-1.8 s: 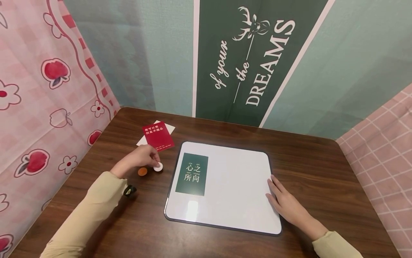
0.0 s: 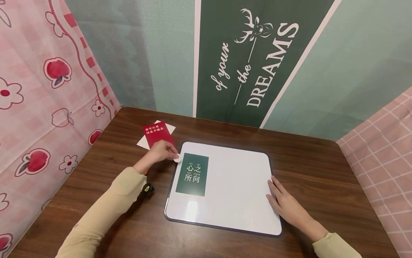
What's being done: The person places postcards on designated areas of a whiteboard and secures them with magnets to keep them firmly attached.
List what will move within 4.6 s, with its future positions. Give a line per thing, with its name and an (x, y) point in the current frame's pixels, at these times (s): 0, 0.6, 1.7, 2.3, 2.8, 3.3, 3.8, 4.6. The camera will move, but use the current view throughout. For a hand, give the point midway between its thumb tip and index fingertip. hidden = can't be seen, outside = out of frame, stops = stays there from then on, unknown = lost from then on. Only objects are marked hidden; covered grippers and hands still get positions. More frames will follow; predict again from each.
white round magnet: (177, 158) (184, 156) (194, 155) stops
left hand: (180, 156) (188, 153) (198, 153) (200, 154) (201, 154) (201, 153) (197, 148) (181, 142)

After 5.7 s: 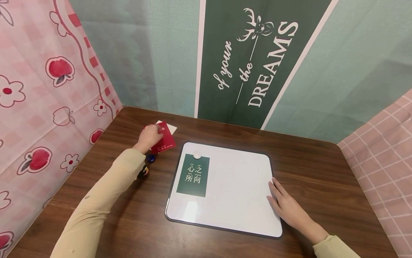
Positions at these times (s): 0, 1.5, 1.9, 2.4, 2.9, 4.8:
red postcard: (162, 138) (163, 136) (163, 136) (163, 136) (163, 134) (171, 132)

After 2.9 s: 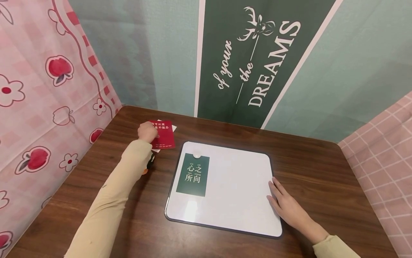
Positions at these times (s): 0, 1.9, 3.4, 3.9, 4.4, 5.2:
red postcard: (162, 135) (169, 134) (191, 137) (200, 137) (205, 143) (211, 155)
left hand: (157, 133) (166, 128) (188, 131) (197, 133) (203, 139) (209, 149)

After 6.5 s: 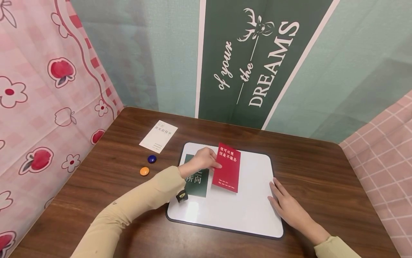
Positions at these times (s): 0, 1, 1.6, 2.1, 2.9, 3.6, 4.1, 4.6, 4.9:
red postcard: (227, 168) (229, 177) stops
left hand: (224, 165) (226, 175) (224, 175) (225, 175) (226, 175) (227, 177) (225, 181) (214, 176) (206, 170)

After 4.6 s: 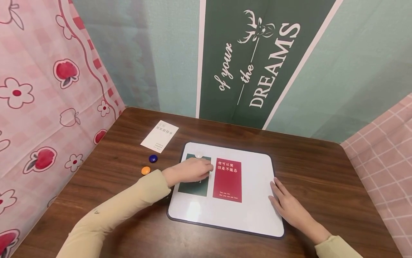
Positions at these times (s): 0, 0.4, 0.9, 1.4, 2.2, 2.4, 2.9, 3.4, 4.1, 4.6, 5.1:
left hand: (214, 176) (206, 170) (193, 164) (180, 162) (166, 157) (164, 156) (160, 153) (158, 155) (158, 159) stops

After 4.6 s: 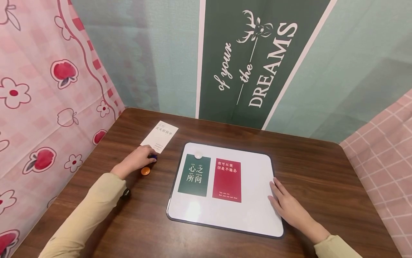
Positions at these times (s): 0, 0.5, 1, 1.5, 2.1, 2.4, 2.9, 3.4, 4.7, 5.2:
blue round magnet: (153, 158) (154, 158) (154, 161) (157, 161) (164, 160) (169, 158) (175, 158) (182, 157) (199, 157) (206, 156)
left hand: (158, 159) (159, 160) (158, 160) (161, 160) (169, 158) (174, 157) (181, 157) (189, 156) (206, 155) (212, 153)

